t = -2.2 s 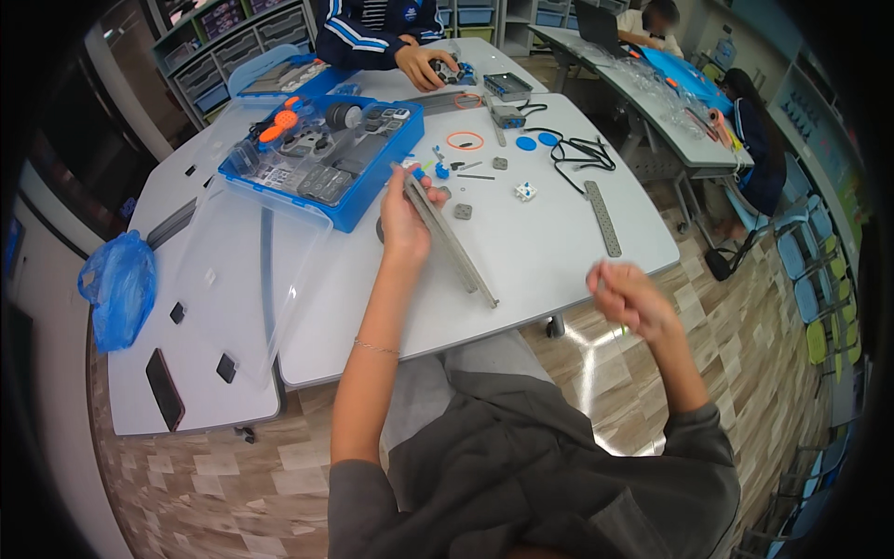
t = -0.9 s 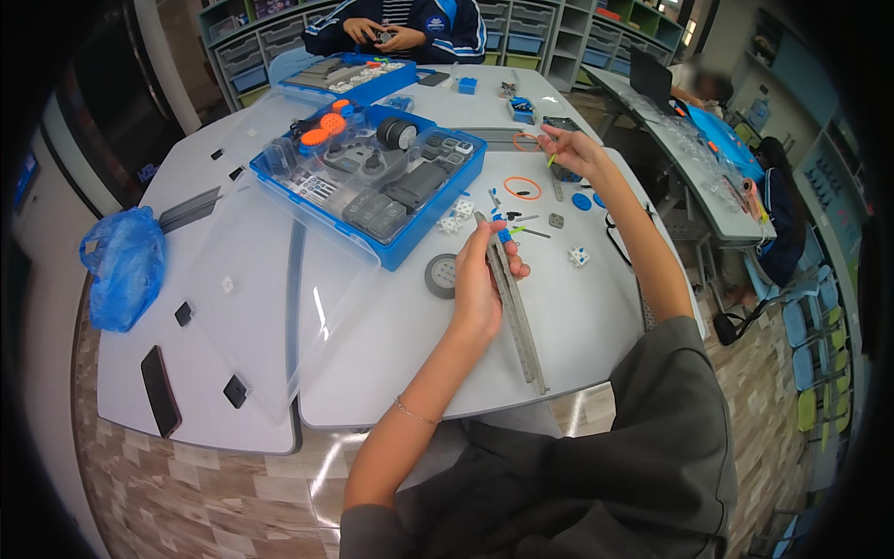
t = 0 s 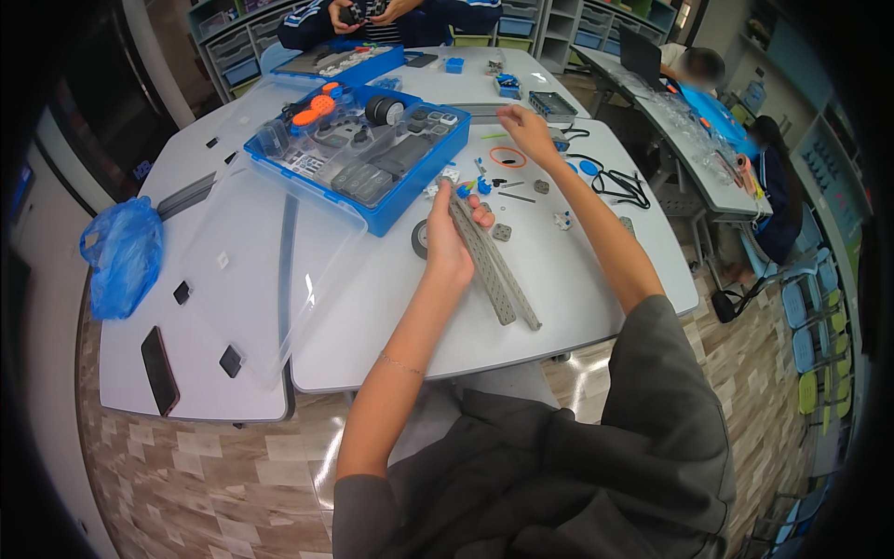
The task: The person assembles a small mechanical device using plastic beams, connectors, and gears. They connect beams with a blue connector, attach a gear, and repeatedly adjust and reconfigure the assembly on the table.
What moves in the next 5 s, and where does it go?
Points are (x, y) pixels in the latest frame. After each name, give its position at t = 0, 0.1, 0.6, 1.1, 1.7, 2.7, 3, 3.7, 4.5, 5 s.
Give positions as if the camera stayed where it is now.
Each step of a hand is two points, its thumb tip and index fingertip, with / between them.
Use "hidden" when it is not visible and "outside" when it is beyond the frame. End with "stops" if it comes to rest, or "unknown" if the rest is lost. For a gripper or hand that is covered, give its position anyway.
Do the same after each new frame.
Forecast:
grey perforated beam assembly with blue connector: (487, 259) (489, 258) (453, 248) (459, 248) (480, 260) (465, 272) (466, 272) (430, 268) (432, 269) (466, 272)
grey wheel with black tire: (422, 239) (422, 239) (459, 190) (484, 159) (496, 141) stops
bunch of small connectors and pins: (489, 191) (489, 191) (489, 191) (508, 151) (533, 155) stops
left hand: (442, 181)/(467, 188) (433, 183)/(461, 186) (385, 158)/(420, 147) (399, 163)/(432, 155) (441, 164)/(470, 177) (478, 199)/(472, 208) (471, 201)/(468, 207) (473, 200)/(475, 216) (476, 207)/(477, 219) (468, 191)/(475, 208)
right hand: (501, 120)/(500, 112) (504, 155)/(503, 142) (436, 264)/(426, 252) (481, 179)/(470, 165) (494, 151)/(487, 152) (474, 212)/(480, 211) (471, 209)/(479, 208) (471, 221)/(473, 213) (473, 223)/(480, 214) (486, 202)/(481, 198)

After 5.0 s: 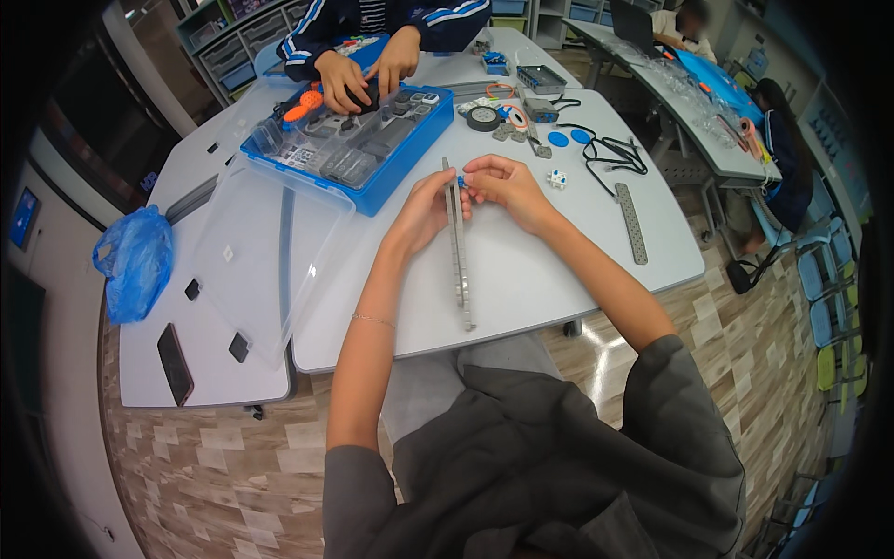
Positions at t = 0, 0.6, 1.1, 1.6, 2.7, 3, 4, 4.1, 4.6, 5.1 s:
grey perforated beam assembly with blue connector: (458, 246) (458, 246) (461, 244) (465, 241) (461, 244) (459, 244) (484, 214) (484, 216) (490, 204) (494, 224)
right hand: (472, 176)/(468, 173) (466, 174)/(479, 203) (470, 182)/(470, 191) (473, 171)/(469, 168) (472, 176)/(472, 181) (472, 174)/(470, 184) (463, 186)/(471, 191) (466, 186)/(471, 189) (471, 180)/(477, 182) (470, 175)/(474, 196)

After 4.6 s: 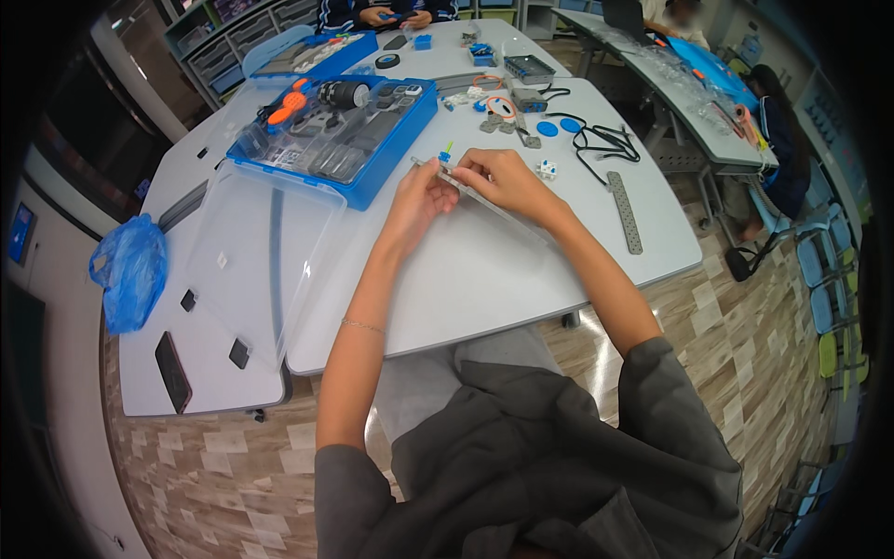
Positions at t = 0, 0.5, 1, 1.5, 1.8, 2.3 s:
grey perforated beam assembly with blue connector: (478, 198) (482, 219) (419, 227) (419, 237) (436, 240) (464, 239)
left hand: (432, 157)/(451, 173) (431, 153)/(454, 173) (425, 157)/(451, 165) (430, 165)/(448, 166) (430, 157)/(452, 159) (422, 152)/(435, 153)
right hand: (458, 174)/(464, 177) (456, 169)/(461, 191) (440, 186)/(449, 204) (439, 182)/(461, 203) (448, 173)/(466, 192) (444, 174)/(459, 199)

